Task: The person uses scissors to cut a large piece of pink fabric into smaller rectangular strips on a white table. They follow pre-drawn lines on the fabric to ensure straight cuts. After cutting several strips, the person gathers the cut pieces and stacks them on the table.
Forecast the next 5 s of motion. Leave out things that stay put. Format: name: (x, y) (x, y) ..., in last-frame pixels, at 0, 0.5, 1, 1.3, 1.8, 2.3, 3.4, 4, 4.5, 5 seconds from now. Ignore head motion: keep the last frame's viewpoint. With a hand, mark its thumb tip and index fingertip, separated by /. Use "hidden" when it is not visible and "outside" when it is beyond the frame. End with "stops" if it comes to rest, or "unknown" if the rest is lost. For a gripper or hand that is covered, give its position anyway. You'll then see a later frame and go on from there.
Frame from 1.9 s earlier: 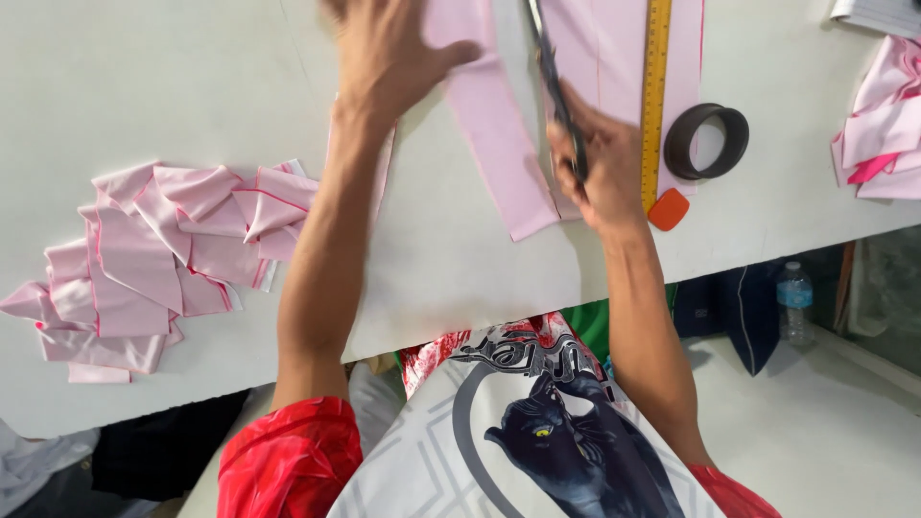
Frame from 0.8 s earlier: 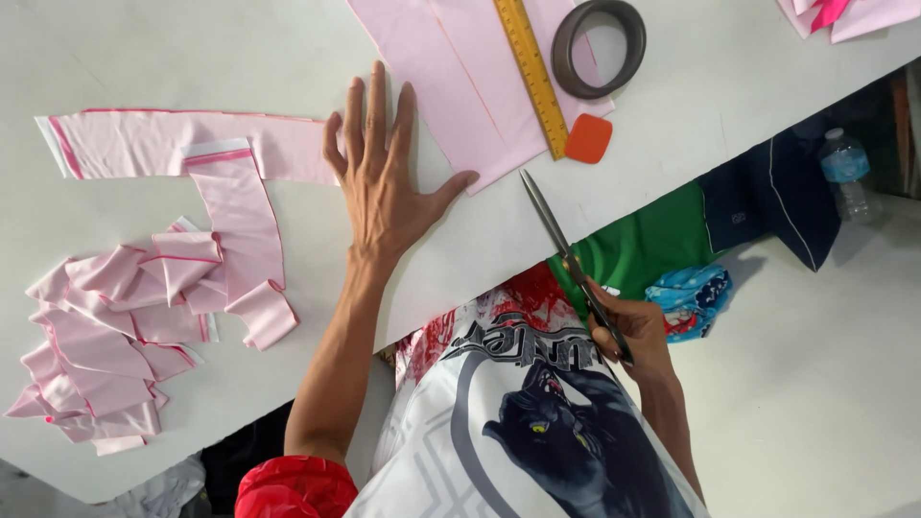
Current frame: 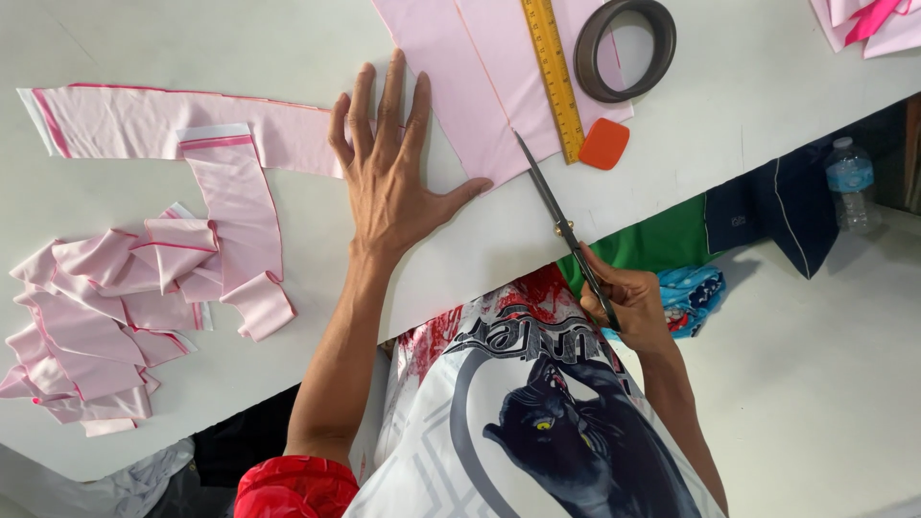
black tailor scissors: (564, 227) (553, 200) (542, 165) (539, 162) (521, 123) (497, 74) (462, 1) outside outside outside
left hand: (501, 177)/(426, 80) (501, 175)/(424, 76) (500, 175)/(422, 76) (499, 174)/(421, 76) (494, 180)/(421, 77) (494, 175)/(420, 74) (489, 182)/(420, 78) (489, 183)/(421, 79) (491, 182)/(420, 79) (476, 164)/(422, 87)
right hand: (580, 301)/(584, 247) (572, 272)/(573, 220) (564, 233)/(559, 184) (557, 247)/(560, 187) (542, 207)/(545, 147) (523, 159)/(519, 104) (496, 81)/(490, 30) (475, 40)/outside (459, 24)/outside (458, 15)/outside

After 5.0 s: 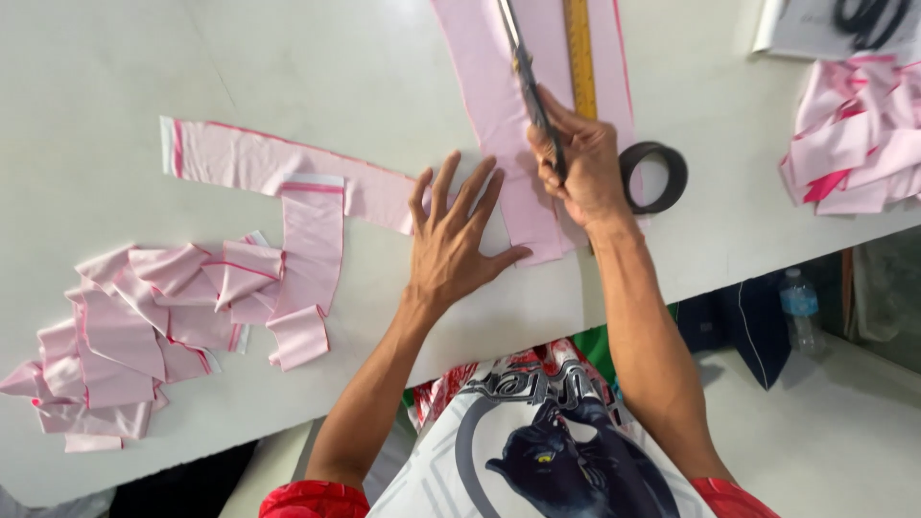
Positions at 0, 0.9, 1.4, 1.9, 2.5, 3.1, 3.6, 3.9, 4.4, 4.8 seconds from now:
black tailor scissors: (525, 72) (735, 174) (703, 226) (689, 217) (732, 163) (710, 149) (713, 148) (729, 155) (731, 158) (708, 277)
yellow ruler: (583, 86) (583, 86) (595, 125) (586, 125) (533, 161) (453, 91) (466, 119) stops
left hand: (531, 244)/(503, 179) (577, 208)/(583, 192) (576, 176)/(610, 189) (571, 172)/(581, 187) (503, 170)/(493, 145) (441, 109)/(425, 108) (584, 229)/(559, 156) (581, 233)/(565, 167) (580, 235)/(564, 168) (611, 270)/(613, 222)
right hand: (538, 134)/(538, 86) (653, 224)/(707, 218) (633, 263)/(679, 252) (622, 254)/(675, 245) (628, 214)/(718, 202) (619, 202)/(706, 192) (618, 199)/(707, 193) (633, 197)/(710, 194) (642, 197)/(716, 193) (650, 314)/(691, 297)

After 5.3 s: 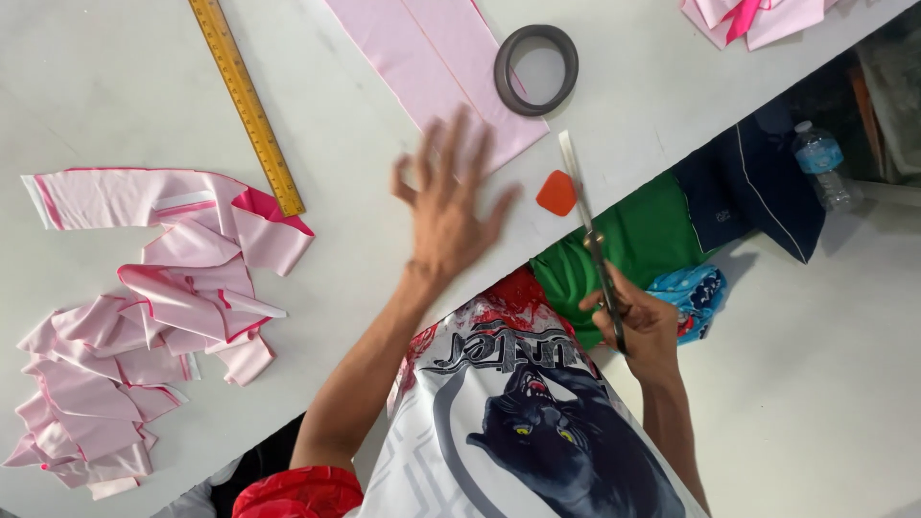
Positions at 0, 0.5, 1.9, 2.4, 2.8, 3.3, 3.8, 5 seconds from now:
black tailor scissors: (593, 240) (568, 232) (540, 190) (528, 168) (521, 156) (507, 134) (480, 105) (434, 36)
left hand: (517, 183)/(487, 129) (486, 164)/(395, 67) (492, 168)/(393, 65) (492, 167)/(393, 64) (495, 166)/(391, 65) (492, 168)/(389, 66) stops
right hand: (594, 314)/(610, 263) (602, 302)/(587, 251) (568, 253)/(562, 206) (557, 223)/(546, 183) (551, 207)/(538, 167) (537, 198)/(528, 150) (510, 176)/(508, 125) (468, 120)/(460, 58)

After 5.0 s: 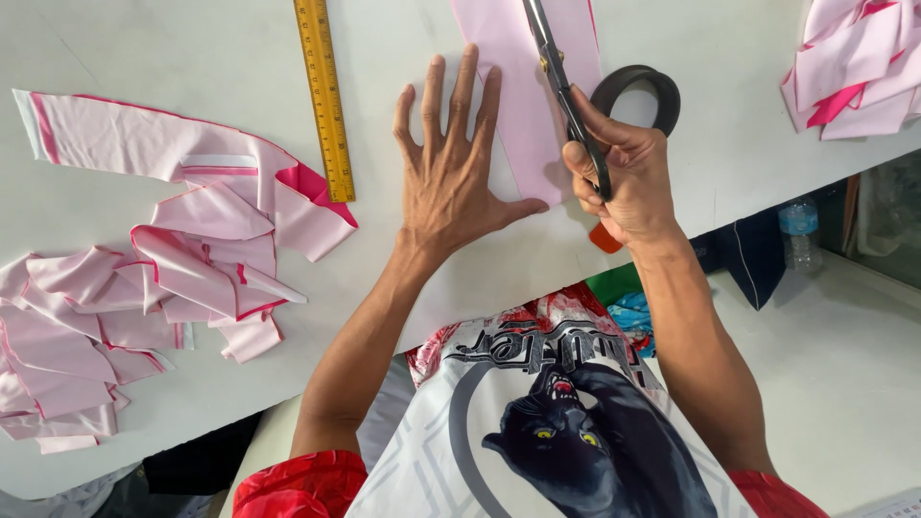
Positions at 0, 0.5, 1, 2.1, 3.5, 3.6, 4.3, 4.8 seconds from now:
black tailor scissors: (553, 60) (549, 23) (553, 2) (558, 9) (542, 102) (534, 105) (525, 100) (525, 100)
pink fabric strip: hidden (500, 77) (500, 77) (500, 77) (500, 77) (500, 77) (630, 302) (449, 292)
left hand: (552, 202)/(495, 73) (557, 201)/(494, 73) (551, 204)/(495, 74) (551, 204)/(495, 76) (344, 307)/(317, 287) (333, 315)/(310, 295) (316, 243)/(291, 240) (537, 428)/(561, 450)
right hand: (563, 157)/(572, 90) (573, 104)/(567, 50) (573, 78)/(566, 24) (550, 50)/outside (542, 185)/(546, 152) (536, 189)/(539, 156) (724, 435)/(690, 368) (528, 405)/(522, 354)

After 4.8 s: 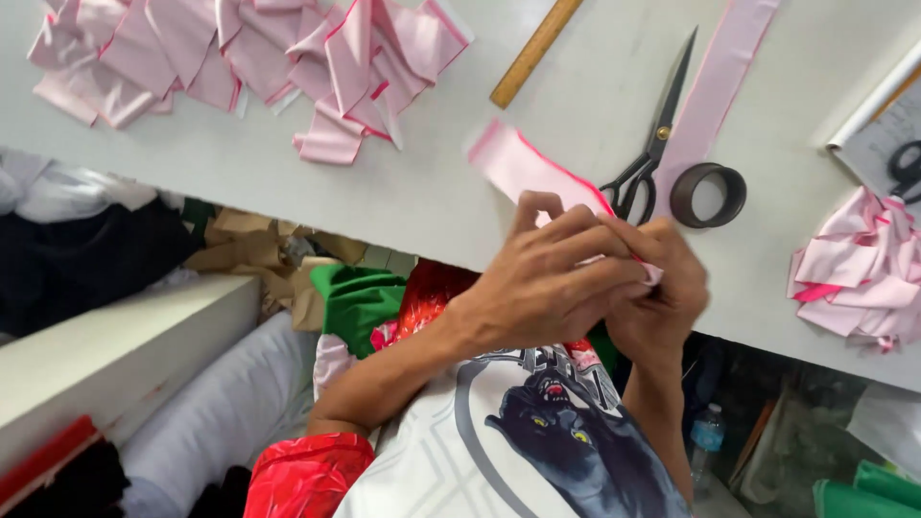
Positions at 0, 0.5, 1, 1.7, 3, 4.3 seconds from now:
pink fabric strip with magenta underside: (424, 40) (424, 40) (424, 40) (462, 131) hidden hidden
bunch of pink fabric strips: (216, 43) (594, 258) (554, 257) (556, 241) (539, 206) (491, 193)
left hand: (613, 264)/(638, 273) (355, 165)/(318, 149) (463, 244)/(474, 214) (460, 157)/(472, 160) (261, 80)/(256, 83) (398, 203)/(401, 193)
right hand: (600, 261)/(619, 220) (577, 212)/(606, 245) (488, 247)/(507, 231) (505, 209)/(564, 156) (511, 180)/(521, 195) (413, 201)/(449, 216)

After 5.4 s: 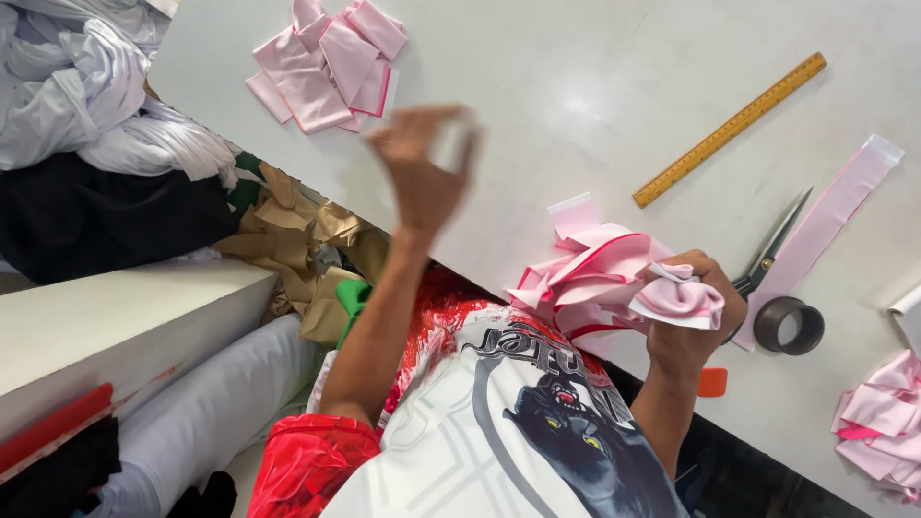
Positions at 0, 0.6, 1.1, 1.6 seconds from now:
pink fabric strip: (353, 65) (364, 77) (526, 151) (614, 236)
pink fabric strip: (377, 29) (377, 29) (377, 29) (432, 119)
left hand: (481, 139)/(465, 117) (351, 71)/(342, 74) (569, 210)/(572, 209) (462, 167)/(449, 148)
right hand: (647, 276)/(656, 273) (642, 276)/(653, 281) (611, 263)/(630, 291) (626, 288)/(666, 300)

